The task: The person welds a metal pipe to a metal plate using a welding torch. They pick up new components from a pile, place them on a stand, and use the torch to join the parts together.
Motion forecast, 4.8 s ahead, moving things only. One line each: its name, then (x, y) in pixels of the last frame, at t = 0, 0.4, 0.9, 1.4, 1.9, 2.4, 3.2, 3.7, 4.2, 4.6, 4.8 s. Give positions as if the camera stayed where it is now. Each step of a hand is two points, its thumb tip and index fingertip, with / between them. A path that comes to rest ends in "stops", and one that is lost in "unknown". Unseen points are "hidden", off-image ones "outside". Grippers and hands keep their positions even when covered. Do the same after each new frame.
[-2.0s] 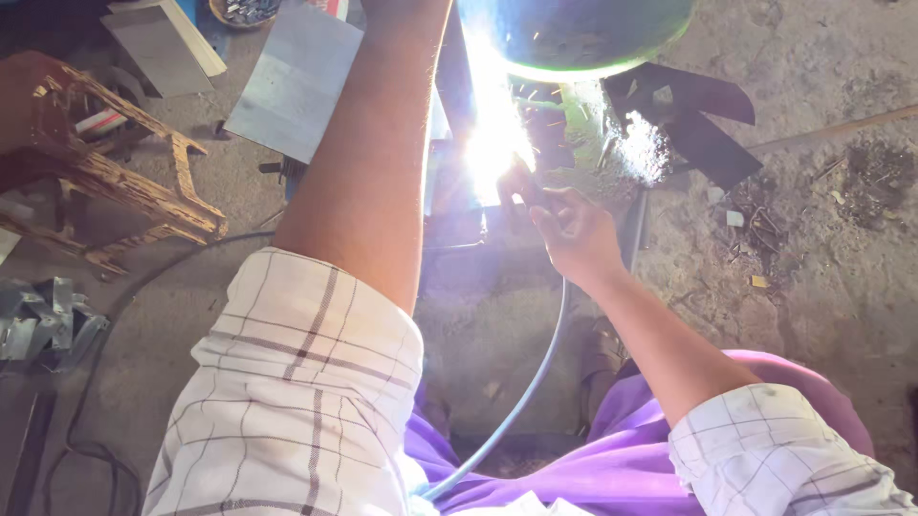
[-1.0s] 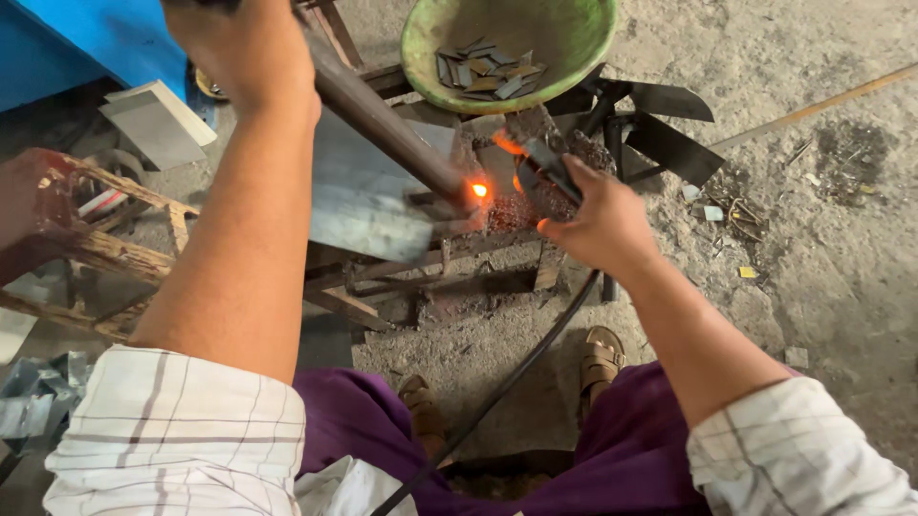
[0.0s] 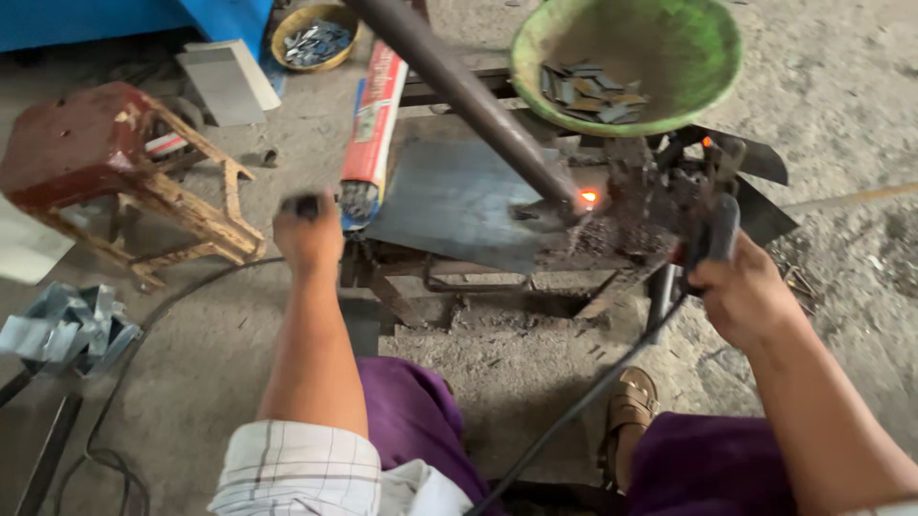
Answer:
black welding electrode holder: (716, 229) (708, 227) (754, 248) (726, 311) (695, 367) (690, 354) (831, 325) (842, 326) (901, 330) (842, 357) (728, 363)
metal pipe with plate blade: (473, 103) (473, 103) (473, 103) (473, 103) (473, 103) (473, 103) (450, 29) (539, 75) (559, 72) (559, 366) (553, 372)
thin welding rod: hidden hidden (321, 235) (157, 484) (618, 376) (615, 352) (756, 169) (769, 174) (792, 170) (644, 224) (549, 249)
left hand: (333, 177)/(321, 184) (351, 211)/(339, 221) (292, 298)/(273, 289) outside/(57, 366) (561, 416)/(561, 389) (570, 414)/(580, 387) outside outside (590, 147)/(575, 112) (583, 415)/(592, 384) (560, 456)/(593, 436)
right hand: (693, 268)/(690, 227) (683, 256)/(722, 239) (710, 277)/(726, 272) (688, 342)/(710, 298) (666, 395)/(700, 341) (663, 384)/(683, 336) (845, 323)/(820, 319) (858, 324)/(829, 321) (879, 347)/(875, 324) (747, 418)/outside (653, 433)/(767, 336)

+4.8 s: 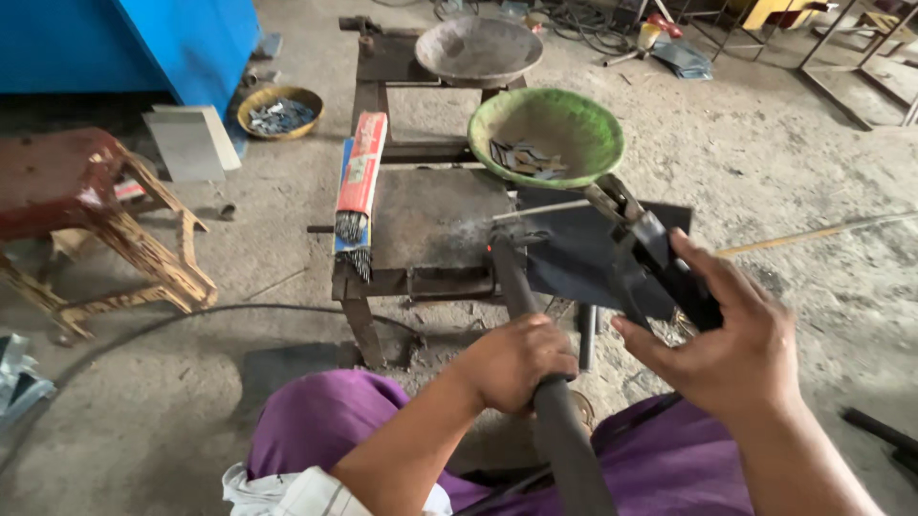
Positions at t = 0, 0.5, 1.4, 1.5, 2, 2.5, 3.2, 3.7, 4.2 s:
black welding electrode holder: (660, 261) (590, 249) (686, 246) (671, 256) (661, 263) (600, 255) (585, 256) (593, 252) (598, 245)
metal pipe with plate blade: (534, 333) (536, 346) (536, 352) (534, 346) (529, 351) stops
thin welding rod: (545, 209) (495, 219) (578, 204) (564, 215) (565, 223) (503, 222) (500, 224) (505, 221) (519, 212)
left hand: (544, 404)/(571, 374) (546, 410)/(576, 375) (534, 398)/(555, 366) (530, 400)/(554, 364) (530, 393)/(540, 372) (533, 399)/(557, 370) (527, 403)/(552, 376) (529, 399)/(555, 370) (533, 393)/(545, 368)
right hand: (623, 325)/(677, 237) (573, 310)/(604, 225) (652, 300)/(701, 251) (639, 313)/(691, 249) (634, 325)/(683, 254) (589, 318)/(621, 254) (576, 314)/(601, 246) (580, 310)/(610, 241) (587, 306)/(619, 243)

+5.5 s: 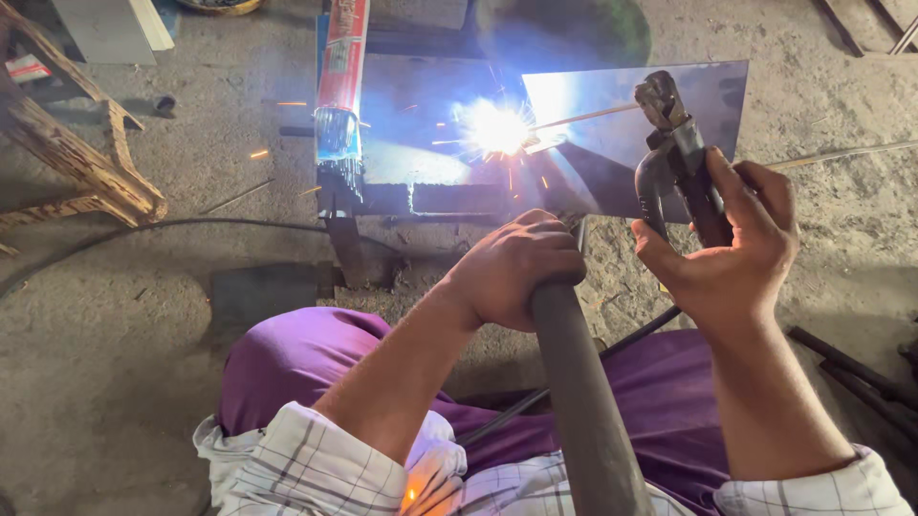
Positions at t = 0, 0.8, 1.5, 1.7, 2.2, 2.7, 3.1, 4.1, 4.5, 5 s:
black welding electrode holder: (683, 161) (686, 169) (694, 177) (696, 178) (691, 181) (685, 181) (681, 183) (684, 184) (685, 179) (714, 185)
metal pipe with plate blade: (551, 280) (538, 269) (536, 267) (535, 267) (533, 268) (532, 268) (534, 267) (530, 267) (531, 268) (536, 272)
thin welding rod: (581, 118) (586, 124) (608, 124) (612, 126) (601, 130) (588, 127) (606, 127) (586, 136) (595, 132) (606, 125)
left hand: (562, 315)/(573, 282) (551, 306)/(566, 264) (547, 302)/(563, 259) (548, 302)/(564, 259) (546, 301)/(559, 257) (546, 297)/(562, 255) (551, 302)/(562, 262) (544, 301)/(559, 259) (548, 307)/(558, 270) (552, 309)/(563, 271)
right hand: (644, 228)/(709, 165) (650, 231)/(711, 168) (655, 233)/(721, 174) (657, 239)/(720, 178) (649, 237)/(715, 185) (642, 236)/(708, 185) (645, 238)/(702, 187) (651, 252)/(702, 194) (652, 249)/(718, 181) (666, 237)/(734, 181)

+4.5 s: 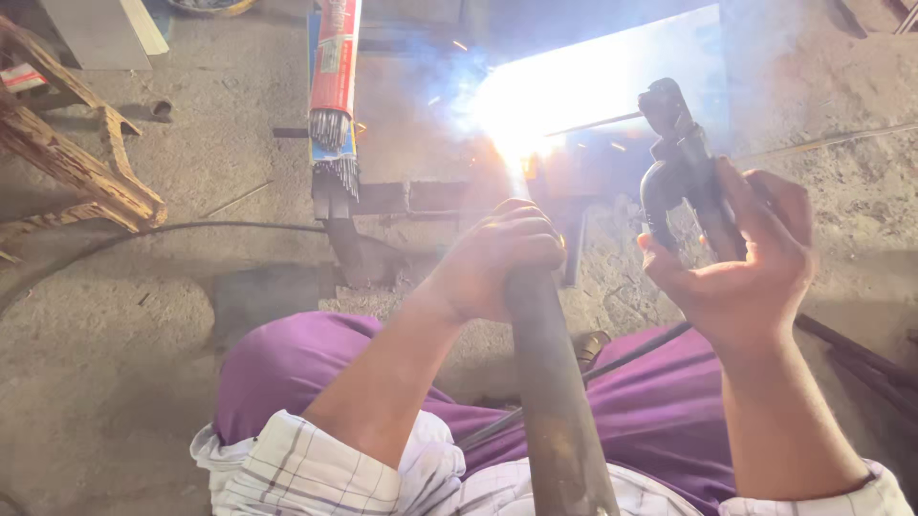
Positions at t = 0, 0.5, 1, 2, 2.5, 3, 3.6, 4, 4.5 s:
black welding electrode holder: (686, 169) (717, 174) (704, 169) (712, 169) (729, 167) (708, 166) (700, 167) (747, 171) (821, 244)
metal pipe with plate blade: (529, 265) (534, 269) (530, 268) (531, 270) (531, 271) (528, 270) (527, 271) (523, 269) (384, 172)
thin welding rod: (591, 123) (603, 115) (607, 120) (608, 122) (610, 112) (632, 111) (606, 117) (635, 92) (746, 94)
left hand: (548, 305)/(557, 267) (552, 306)/(562, 268) (546, 301)/(559, 270) (546, 306)/(558, 266) (545, 304)/(564, 257) (544, 299)/(557, 271) (544, 304)/(554, 270) (544, 306)/(557, 260) (458, 175)/(443, 157)
right hand: (653, 242)/(721, 170) (668, 229)/(738, 169) (666, 238)/(733, 169) (673, 228)/(739, 167) (675, 217)/(750, 163) (667, 225)/(730, 160) (659, 225)/(729, 164) (686, 213)/(765, 165) (857, 262)/(804, 247)

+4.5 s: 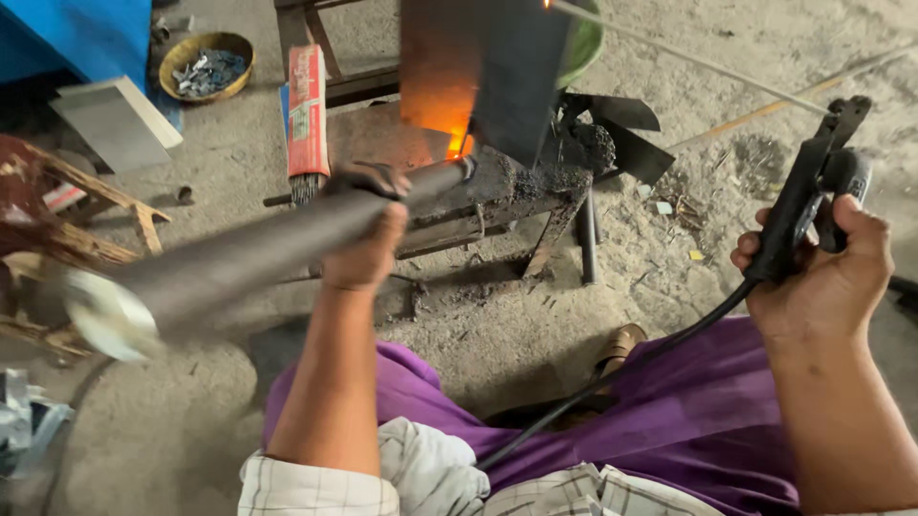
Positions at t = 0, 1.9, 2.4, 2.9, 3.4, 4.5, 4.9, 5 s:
black welding electrode holder: (806, 193) outside outside (900, 481) (855, 413) outside outside outside
metal pipe with plate blade: (337, 218) hidden outside outside hidden hidden hidden hidden
metal pipe with plate blade: (585, 201) (585, 201) (585, 201) (585, 201) (585, 201) (556, 196) (557, 190) (566, 175)
thin welding rod: (688, 57) (901, 439) (890, 448) outside (891, 313) (802, 398) (772, 420) (764, 410)
right hand: (849, 205)/(791, 200) outside outside outside/(897, 471) (904, 406)/(851, 396) (864, 491)/(818, 496) (885, 510)/(836, 515) (881, 514)/outside

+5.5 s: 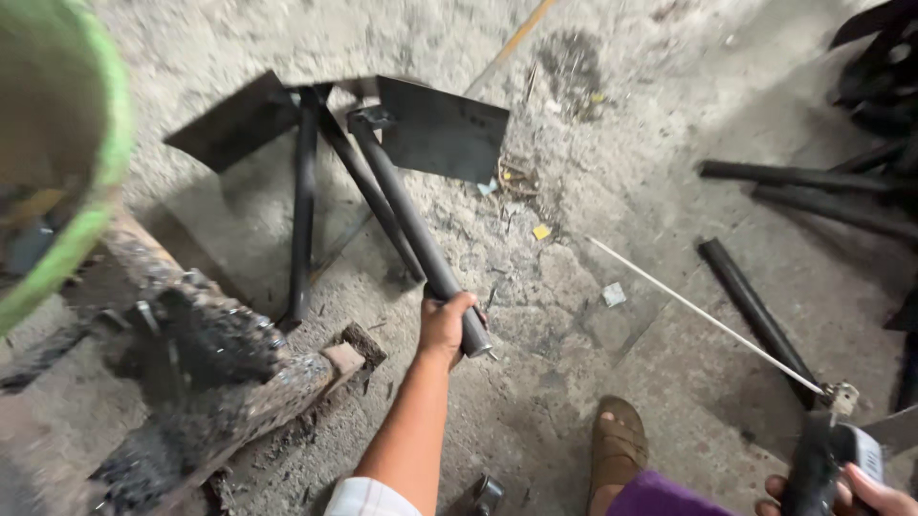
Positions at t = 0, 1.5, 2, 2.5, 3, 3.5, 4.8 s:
black welding electrode holder: (826, 456) (552, 418) (590, 456) outside outside outside outside
thin welding rod: (706, 315) (447, 366) (505, 386) outside outside outside outside
right hand: (845, 462)/(784, 470) (545, 396)/(546, 395) (587, 425)/(587, 430) outside outside outside outside

